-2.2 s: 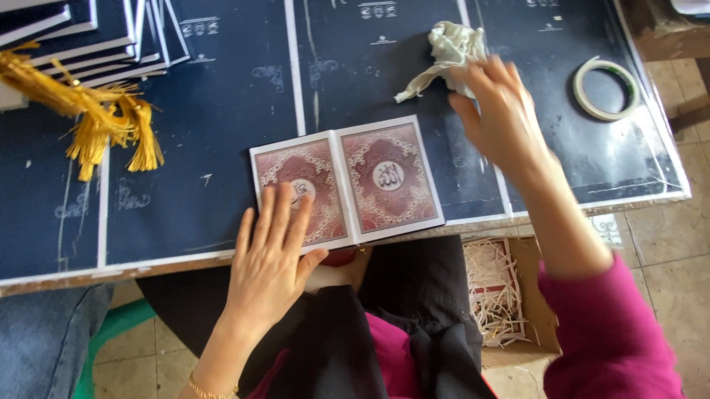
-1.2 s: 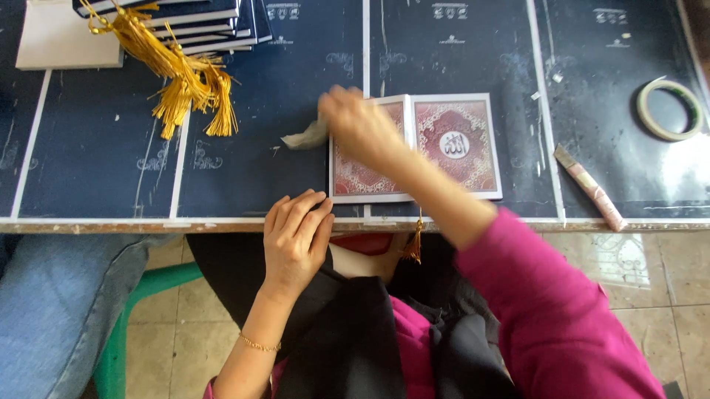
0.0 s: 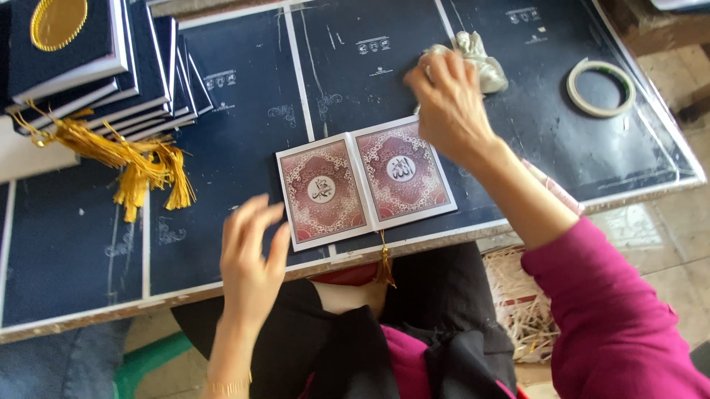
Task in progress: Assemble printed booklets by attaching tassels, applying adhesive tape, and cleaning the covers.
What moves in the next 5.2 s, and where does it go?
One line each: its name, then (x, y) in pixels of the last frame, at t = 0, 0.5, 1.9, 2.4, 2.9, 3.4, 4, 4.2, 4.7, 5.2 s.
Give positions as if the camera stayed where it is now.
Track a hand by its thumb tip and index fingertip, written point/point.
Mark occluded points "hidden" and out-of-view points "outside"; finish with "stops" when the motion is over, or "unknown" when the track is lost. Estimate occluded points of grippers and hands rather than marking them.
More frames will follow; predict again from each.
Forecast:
navy booklet with gold medallion and tassel: (364, 182) (359, 177) (356, 178) (352, 177) (354, 176) (358, 174) (355, 173) (352, 174) stops
crumpled white cloth: (477, 64) (454, 59) stops
left hand: (282, 227)/(280, 212) (345, 173)/(322, 132) (306, 173)/(292, 188) (295, 175)/(287, 187) (293, 175)/(288, 188) (288, 172)/(290, 179) (294, 176)/(273, 155) (283, 158)/(298, 175) (292, 170)/(287, 187) (291, 171)/(285, 183)
right hand: (440, 101)/(414, 78) (400, 130)/(398, 125) (341, 172)/(346, 144) (359, 228)/(363, 204) (340, 135)/(346, 134) (375, 141)/(369, 117) (385, 159)/(384, 156) (355, 167)/(351, 152) (334, 155)/(343, 153) (354, 196)/(352, 192)

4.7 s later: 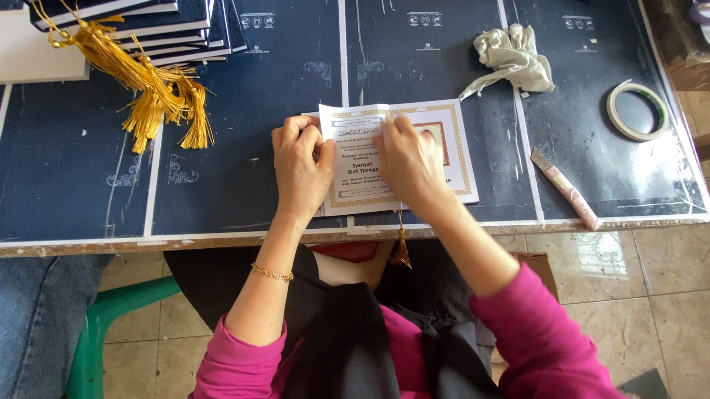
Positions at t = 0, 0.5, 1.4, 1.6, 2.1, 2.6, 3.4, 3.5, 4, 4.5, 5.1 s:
left hand: (329, 141)/(321, 158) (328, 142)/(320, 154) (327, 142)/(319, 149) (331, 145)/(317, 125) (335, 131)/(335, 146) (328, 144)/(321, 160) (323, 140)/(318, 153) (324, 139)/(318, 152) (326, 143)/(311, 120) (340, 135)/(320, 149) (326, 140)/(318, 153)
right hand: (378, 134)/(385, 134) (396, 181)/(391, 176) (441, 82)/(421, 88) (449, 101)/(457, 115) (408, 165)/(399, 161) (376, 138)/(385, 138) (410, 121)/(410, 96) (409, 120)/(417, 97) (454, 48)/(426, 96) (375, 143)/(386, 120) (388, 213)/(395, 200)

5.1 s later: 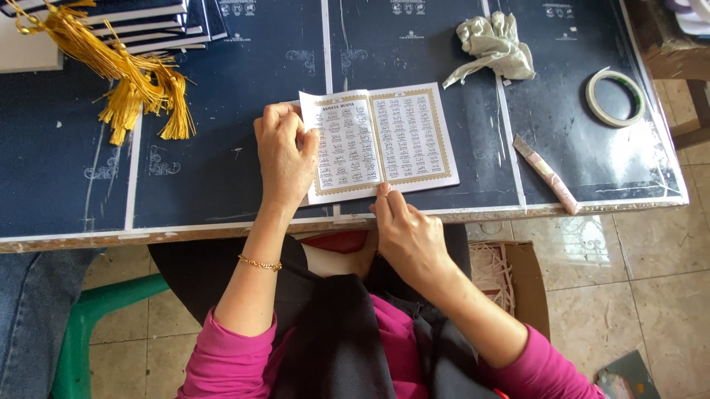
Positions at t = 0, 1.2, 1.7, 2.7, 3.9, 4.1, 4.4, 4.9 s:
navy booklet with gold medallion and tassel: (375, 143) (361, 148) (369, 151) (377, 158) (378, 159) (377, 158) (378, 156) (385, 164)
left hand: (311, 133)/(303, 146) (276, 117)/(233, 89) (292, 135)/(274, 86) (316, 111)/(313, 106) (404, 190)/(394, 154) (387, 120)/(377, 89) (342, 116)/(345, 104) (351, 122)/(346, 98)
right hand: (375, 205)/(382, 192) (387, 104)/(395, 61) (416, 144)/(416, 116) (396, 221)/(406, 163) (441, 136)/(452, 151) (442, 137)/(455, 151) (444, 135)/(456, 148) (456, 134)/(460, 146)

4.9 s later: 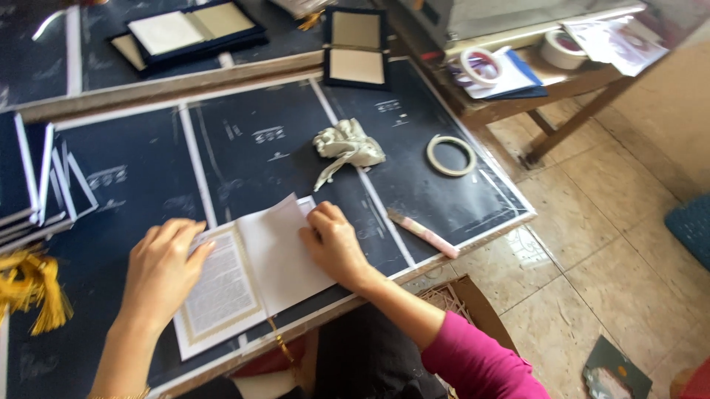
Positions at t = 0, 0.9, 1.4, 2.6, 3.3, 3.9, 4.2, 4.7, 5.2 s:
navy booklet with gold medallion and tassel: (253, 272) (249, 270) (245, 271) (246, 274) (255, 264) (228, 274) (229, 276) (258, 291) (272, 276)
left hand: (210, 246)/(202, 226) (192, 294)/(195, 273) (246, 266)/(231, 230) (292, 332)/(271, 284) (223, 340)/(199, 302) (214, 337)/(208, 300) (173, 281)/(160, 249) (196, 293)/(204, 272) (208, 283)/(208, 275)
right hand: (307, 226)/(314, 234) (303, 229)/(301, 229) (290, 236)/(309, 242) (297, 234)/(309, 238) (323, 203)/(309, 199) (230, 290)/(218, 251) (231, 293)/(218, 255) (265, 347)/(229, 343) (327, 249)/(334, 231)

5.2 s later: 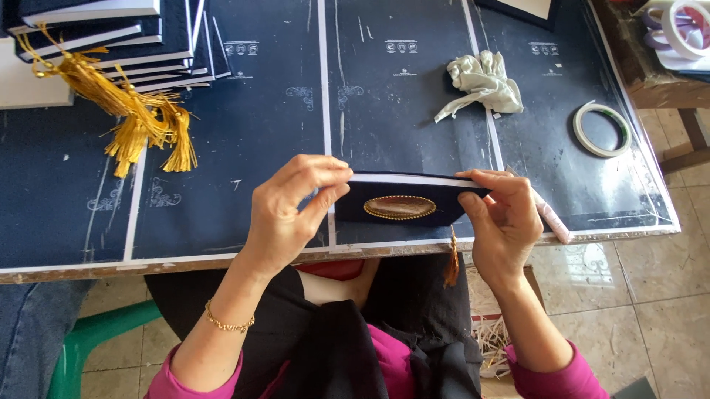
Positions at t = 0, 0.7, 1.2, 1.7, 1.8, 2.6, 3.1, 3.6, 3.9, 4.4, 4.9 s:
navy booklet with gold medallion and tassel: (405, 201) (393, 206) (334, 175) (335, 169) stops
crumpled white cloth: (484, 83) (484, 83) (455, 95) (382, 189) (382, 188) (383, 184) stops
left hand: (347, 186)/(353, 178) (383, 181)/(388, 164) (315, 197)/(294, 201) (312, 141)/(324, 136) (316, 141)/(320, 142) (320, 138)/(329, 131) (320, 140)/(325, 136) (313, 136)/(314, 135) (328, 137)/(317, 121) stops
right hand: (464, 193)/(479, 177) (445, 174)/(449, 172) (452, 106)/(453, 92) (374, 209)/(378, 194) stops

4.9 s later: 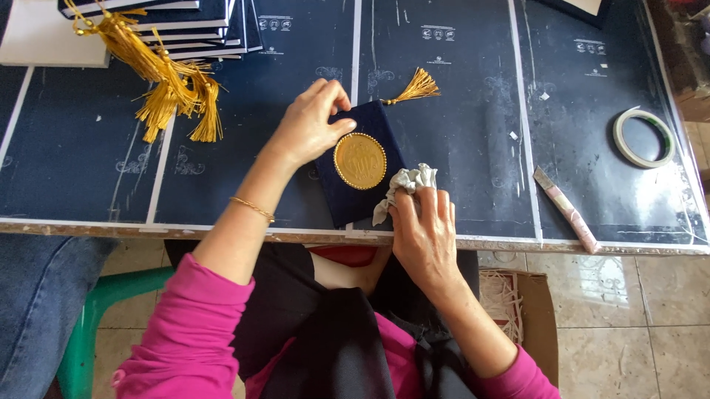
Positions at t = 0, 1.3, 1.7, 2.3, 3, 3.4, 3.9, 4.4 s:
navy booklet with gold medallion and tassel: (359, 163) (362, 163) (363, 163) (361, 166) (359, 172) (364, 176) (356, 191) (365, 208)
crumpled white cloth: (407, 186) (409, 185) (410, 185) (410, 191) (425, 202) (409, 190) (431, 128) (476, 156)
left hand: (352, 126)/(345, 110) (367, 124)/(346, 110) (370, 122)/(348, 111) (304, 95)/(285, 80) (382, 156)/(364, 118) (387, 168)/(379, 126) (375, 198)/(357, 150) (373, 251)/(368, 225)
right hand: (392, 206)/(399, 197) (393, 205)/(400, 197) (395, 206)/(401, 199) (394, 211)/(401, 200) (433, 211)/(435, 212) (404, 197)/(418, 194) (440, 131)/(438, 109) (458, 171)/(469, 171)

